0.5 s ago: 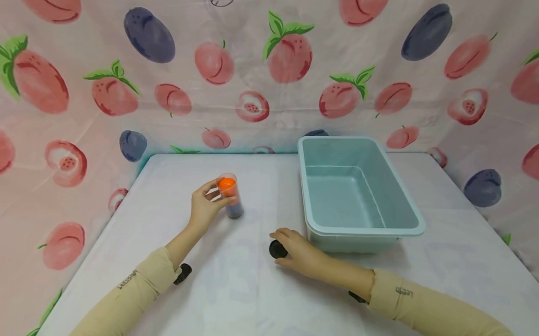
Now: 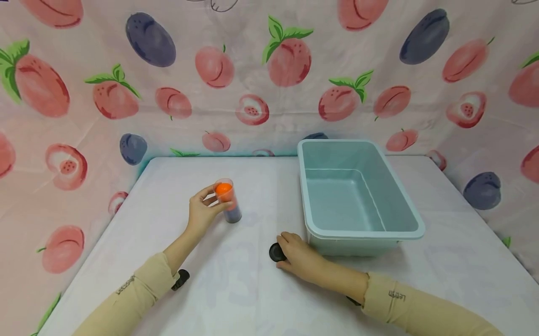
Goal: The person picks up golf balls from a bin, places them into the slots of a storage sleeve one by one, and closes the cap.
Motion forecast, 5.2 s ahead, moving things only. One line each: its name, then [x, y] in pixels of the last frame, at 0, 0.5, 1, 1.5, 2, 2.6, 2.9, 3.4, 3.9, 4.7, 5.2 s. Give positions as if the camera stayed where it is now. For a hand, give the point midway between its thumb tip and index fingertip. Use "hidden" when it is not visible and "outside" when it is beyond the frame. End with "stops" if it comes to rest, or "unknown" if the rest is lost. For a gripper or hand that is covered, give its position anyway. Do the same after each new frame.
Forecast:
round black cap: [277, 252] [277, 251] [273, 246] [266, 242] [254, 232] [244, 206] [240, 183] [231, 159] [224, 167] [225, 180] [223, 183]
right hand: [279, 252] [280, 255] [273, 247] [266, 243] [251, 236] [239, 207] [237, 186] [229, 164] [221, 171] [223, 185] [226, 189]

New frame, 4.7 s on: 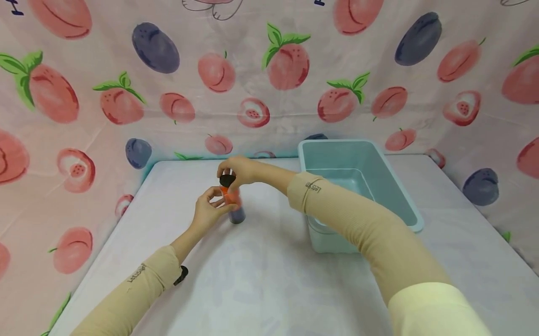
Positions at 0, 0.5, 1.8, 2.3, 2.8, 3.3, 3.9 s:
right hand: [226, 185] [228, 189] [236, 185] [245, 191] [246, 193] [249, 193] [276, 189]

